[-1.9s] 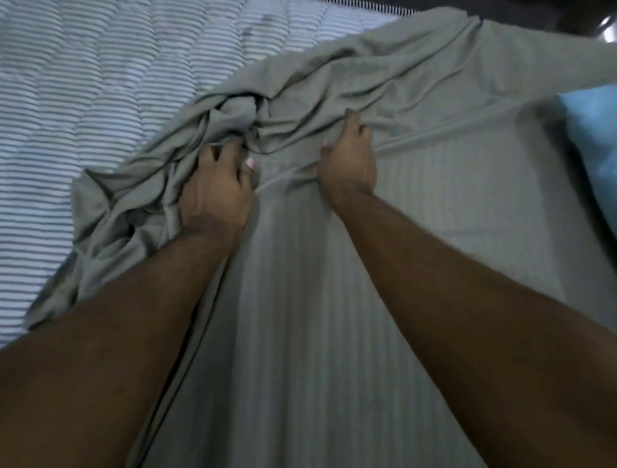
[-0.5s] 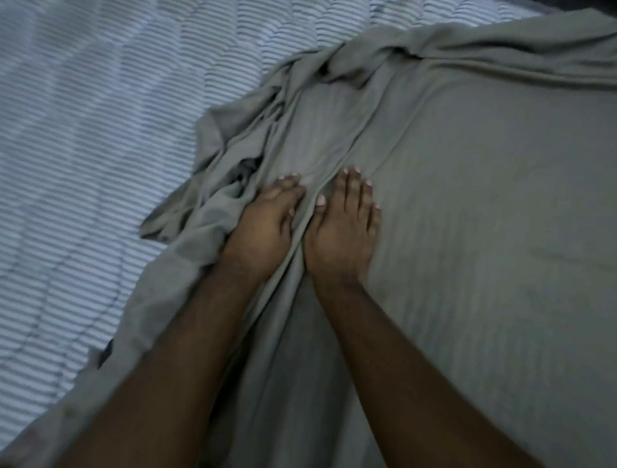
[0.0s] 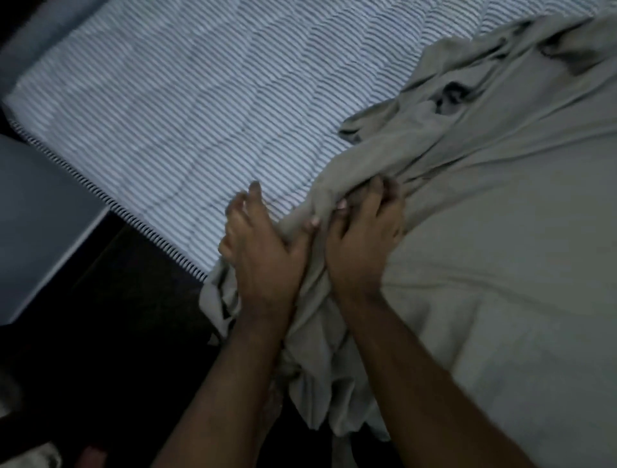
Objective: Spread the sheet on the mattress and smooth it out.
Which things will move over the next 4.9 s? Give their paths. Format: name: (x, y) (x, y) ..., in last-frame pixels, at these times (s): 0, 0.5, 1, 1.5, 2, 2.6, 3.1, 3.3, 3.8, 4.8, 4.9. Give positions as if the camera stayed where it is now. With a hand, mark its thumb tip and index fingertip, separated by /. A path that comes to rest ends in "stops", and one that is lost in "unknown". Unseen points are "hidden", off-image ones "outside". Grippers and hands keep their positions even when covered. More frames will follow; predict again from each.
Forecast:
grey-green bed sheet: (463, 227) (464, 243) (506, 220) (399, 156) (337, 152) (298, 196) (246, 132) (225, 135) (181, 83) (215, 172) (197, 123)
left hand: (310, 214)/(265, 193) (335, 276)/(311, 249) (276, 167)/(266, 209) (237, 185)/(186, 193) (47, 185)/(24, 164) (209, 188)/(189, 180) (12, 95)/(4, 90) (69, 96)/outside outside (179, 188)/(177, 149) (151, 178)/(166, 151)
right hand: (351, 199)/(379, 179) (315, 212)/(372, 175) (362, 91)/(360, 112) (264, 182)/(290, 162) (202, 117)/(232, 155) (241, 132)/(229, 77) outside (138, 44)/outside (75, 63)/(99, 80) (159, 78)/(155, 62) (116, 97)/(108, 85)

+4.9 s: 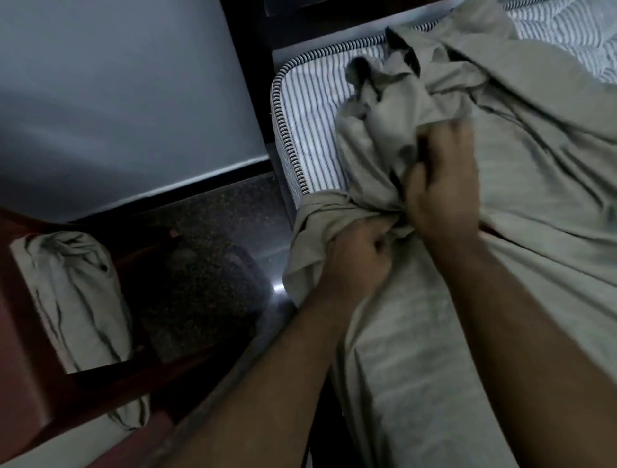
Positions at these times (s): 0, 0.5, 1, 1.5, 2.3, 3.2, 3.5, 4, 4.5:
grey-green bed sheet: (482, 236) (439, 263) (447, 217) (419, 242) (438, 240) (439, 227) (437, 226) (428, 227) (460, 241)
left hand: (387, 238)/(406, 217) (359, 195)/(344, 185) (309, 204)/(282, 174) (268, 145)/(270, 148) (313, 212)/(301, 197) (331, 184)/(295, 130) (339, 196)/(287, 149) (358, 227)/(312, 164) (370, 137)/(341, 97)
right hand: (422, 168)/(419, 151) (416, 95)/(408, 78) (337, 178)/(363, 137) (370, 105)/(369, 91) (366, 175)/(373, 180) (401, 157)/(395, 181) (407, 74)/(414, 58) (488, 47)/(509, 22) (416, 154)/(430, 171)

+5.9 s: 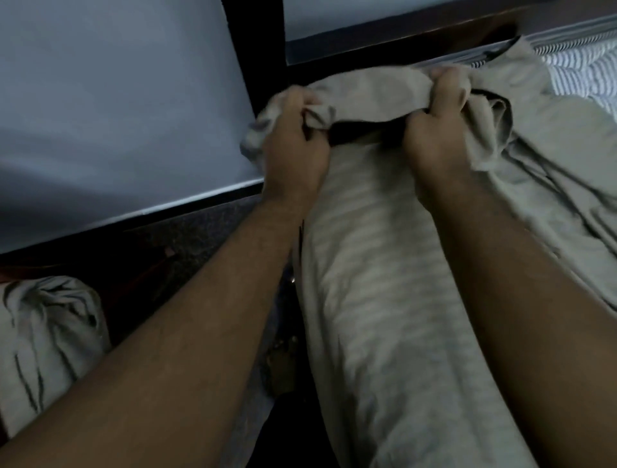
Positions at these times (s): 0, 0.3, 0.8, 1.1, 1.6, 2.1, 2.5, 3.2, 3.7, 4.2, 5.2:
grey-green bed sheet: (429, 261) (422, 257) (431, 237) (428, 234) (442, 240) (431, 225) (433, 226) (459, 291) (519, 453) outside (421, 448)
left hand: (312, 131)/(318, 111) (308, 154)/(278, 97) (216, 105)/(217, 111) (268, 148)/(232, 138) (282, 169)/(274, 154) (322, 171)/(279, 121) (319, 168)/(277, 135) (317, 278)/(319, 275) (335, 432)/(347, 416) outside (347, 408)/(329, 416)
right hand: (416, 113)/(422, 78) (390, 143)/(439, 86) (318, 179)/(357, 157) (322, 163)/(327, 162) (315, 122)/(324, 132) (327, 152)/(334, 95) (326, 160)/(331, 108) (347, 264)/(362, 228) (382, 435)/(393, 392) outside (343, 452)/(350, 423)

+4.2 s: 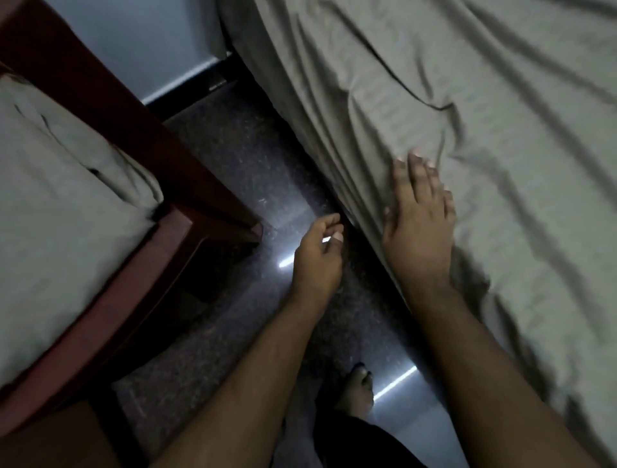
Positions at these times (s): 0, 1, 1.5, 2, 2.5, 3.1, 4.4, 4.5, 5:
grey-green bed sheet: (472, 145) (417, 136) (426, 158) (439, 177) (437, 171) (422, 167) (443, 194) (447, 198) (457, 211)
left hand: (337, 237)/(341, 218) (348, 168)/(335, 182) (346, 202)/(349, 184) (347, 183)/(336, 189) (357, 197)/(349, 202) (336, 189)/(327, 190) (379, 233)/(369, 228) (385, 247)/(379, 244) (393, 259)/(387, 249)
right hand: (395, 210)/(405, 159) (354, 197)/(354, 176) (370, 238)/(369, 218) (341, 232)/(339, 229) (341, 224)/(342, 215) (368, 233)/(364, 225) (366, 264)/(387, 241) (372, 258)/(394, 235) (395, 296)/(413, 274)

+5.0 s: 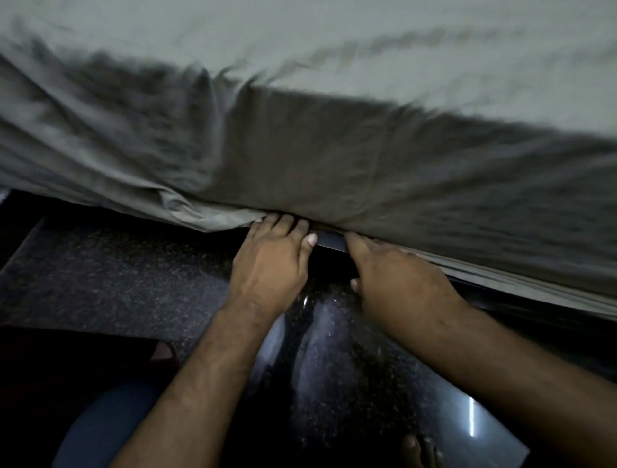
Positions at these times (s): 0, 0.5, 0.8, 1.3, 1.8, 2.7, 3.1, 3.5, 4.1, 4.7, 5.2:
grey-green bed sheet: (318, 116) (376, 102) (443, 91) (494, 122) (548, 128) outside outside outside outside outside outside
left hand: (308, 231)/(301, 233) (379, 253)/(369, 257) (403, 267)/(389, 257) (497, 305)/(489, 275) (512, 271)/(473, 292) outside outside outside outside outside outside
right hand: (351, 273)/(346, 229) (405, 299)/(380, 240) (448, 283)/(427, 257) (527, 330)/(512, 276) (523, 300)/(509, 264) outside outside outside outside outside outside

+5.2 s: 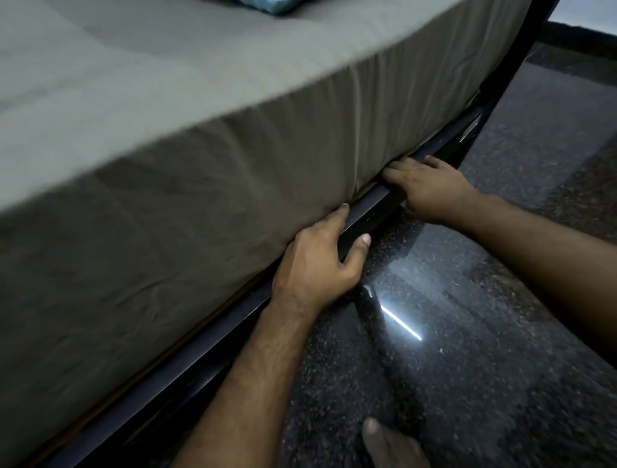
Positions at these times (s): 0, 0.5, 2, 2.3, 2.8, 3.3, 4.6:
grey-green bed sheet: (202, 145) (184, 147) hidden hidden hidden hidden hidden
left hand: (362, 234)/(342, 199) (335, 249)/(328, 223) outside unknown
right hand: (406, 195)/(384, 173) (396, 196)/(386, 187) unknown

